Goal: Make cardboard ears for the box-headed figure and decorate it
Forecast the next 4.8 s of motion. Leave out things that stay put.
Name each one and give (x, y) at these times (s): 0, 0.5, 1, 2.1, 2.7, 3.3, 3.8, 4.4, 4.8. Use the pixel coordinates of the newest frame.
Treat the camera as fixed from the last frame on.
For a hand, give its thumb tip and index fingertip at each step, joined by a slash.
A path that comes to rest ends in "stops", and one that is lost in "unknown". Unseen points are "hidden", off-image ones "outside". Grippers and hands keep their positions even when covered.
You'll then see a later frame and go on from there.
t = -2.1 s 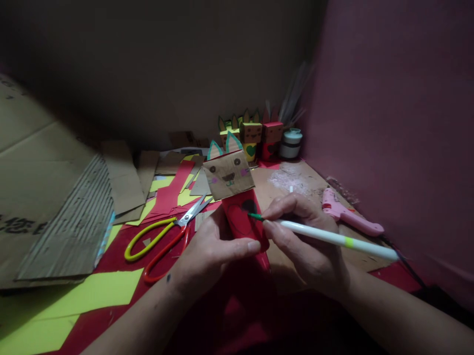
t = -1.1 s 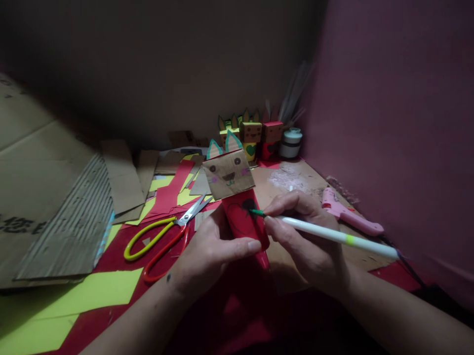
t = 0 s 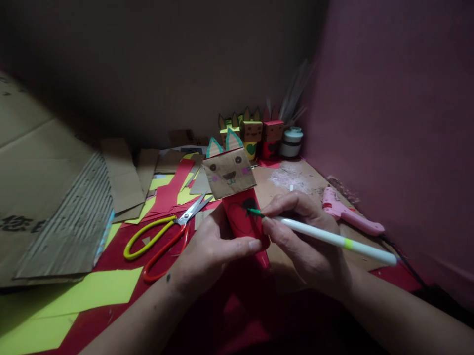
right hand: (262, 224)/(265, 221) (261, 224)/(265, 219) (261, 222)/(265, 217) (267, 218)/(270, 212) (267, 221)/(272, 218) (263, 230)/(269, 228) (263, 232)/(266, 232) stops

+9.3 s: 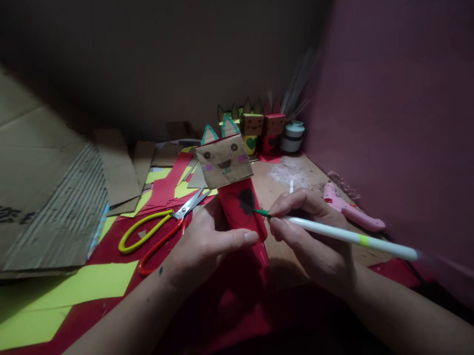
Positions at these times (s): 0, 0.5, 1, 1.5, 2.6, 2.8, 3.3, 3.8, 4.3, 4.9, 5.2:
white marker with green tip: (335, 232) (335, 235) (332, 237) (337, 233) (333, 235) (330, 240) (332, 238) (329, 236) (329, 237) (331, 235) (332, 240)

